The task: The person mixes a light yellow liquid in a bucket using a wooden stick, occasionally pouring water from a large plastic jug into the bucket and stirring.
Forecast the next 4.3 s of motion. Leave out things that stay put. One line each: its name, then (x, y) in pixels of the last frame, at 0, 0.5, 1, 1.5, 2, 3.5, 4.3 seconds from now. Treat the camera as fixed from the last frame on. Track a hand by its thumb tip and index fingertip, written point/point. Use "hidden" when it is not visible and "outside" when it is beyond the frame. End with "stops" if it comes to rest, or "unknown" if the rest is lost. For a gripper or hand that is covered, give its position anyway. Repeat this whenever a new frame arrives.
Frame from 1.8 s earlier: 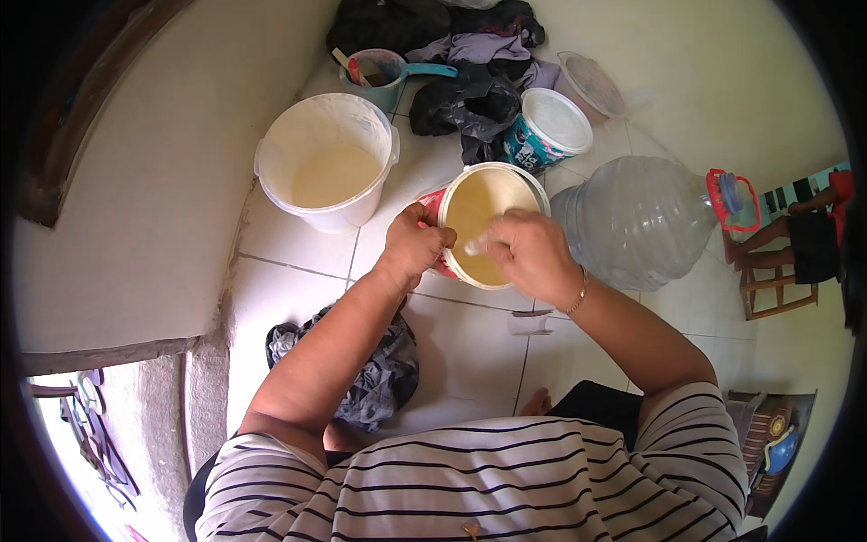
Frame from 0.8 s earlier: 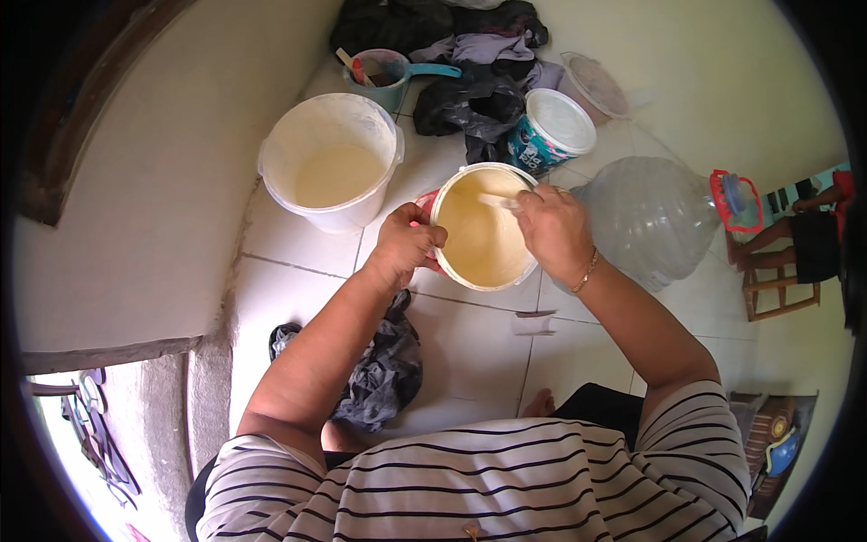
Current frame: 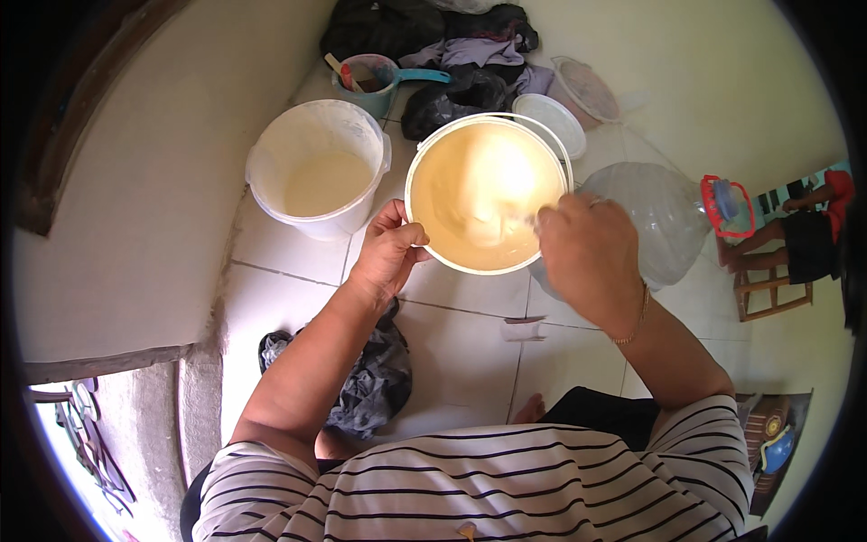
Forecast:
paint bucket with red label: (486, 195) (488, 192) (480, 191) (483, 214) (516, 191) (505, 169) (500, 199)
wooden stirring stick: (518, 221) (524, 191) (536, 234) (528, 253) (518, 179) (605, 167) (509, 235)
left hand: (429, 231)/(418, 218) (431, 230)/(416, 217) (436, 226)/(423, 215) (444, 239)/(424, 232) (458, 232)/(439, 218) (451, 219)/(430, 205) (464, 233)/(441, 224)
right hand: (546, 243)/(548, 241) (572, 217)/(573, 213) (591, 258)/(598, 246) (567, 265)/(575, 259) (554, 209)/(561, 213) (665, 228)/(679, 214) (529, 234)/(533, 233)

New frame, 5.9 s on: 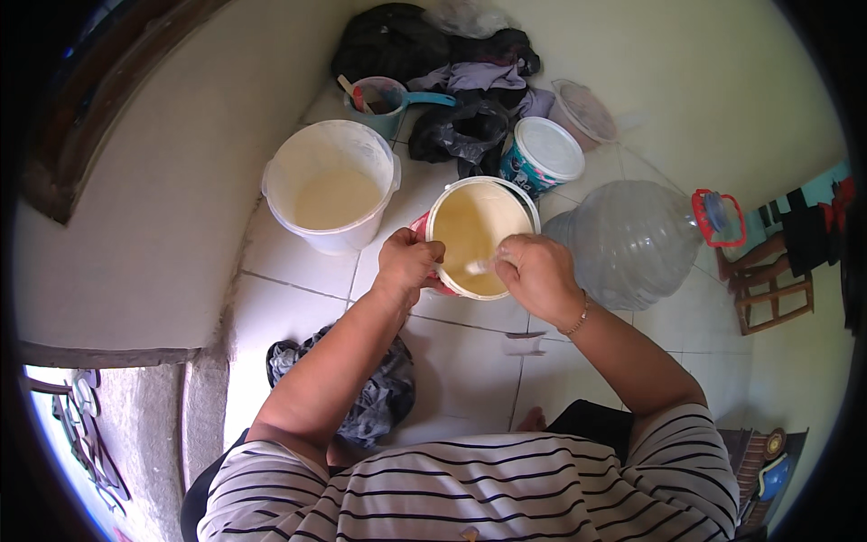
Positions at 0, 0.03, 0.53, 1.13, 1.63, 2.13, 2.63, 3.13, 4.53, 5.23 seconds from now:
paint bucket with red label: (480, 237) (479, 237) (461, 240) (441, 238) stops
wooden stirring stick: (481, 267) (480, 253) (501, 261) (522, 237) (364, 186) (322, 280) (316, 271) (325, 233) (291, 210) (320, 288)
large white bucket: (331, 184) (331, 184) (331, 184) (331, 184) (321, 199) (289, 241) (294, 249) (299, 256) (278, 249) (284, 255)
left hand: (442, 248)/(431, 241) (440, 248)/(429, 241) (431, 279)/(396, 250) (289, 196)/(289, 210) (294, 235)/(289, 227) (269, 271)/(259, 258) (271, 275)/(260, 261) (271, 278)/(261, 263) (233, 285)/(236, 262) (246, 286)/(241, 270)
right hand: (507, 260)/(513, 260) (503, 258)/(508, 259) (524, 259)/(531, 253) (581, 226)/(582, 226) (399, 179)/(407, 166) (337, 275)/(339, 270) (326, 265)/(334, 263) (343, 233)/(352, 234) (307, 198)/(320, 193) (336, 281)/(342, 274)

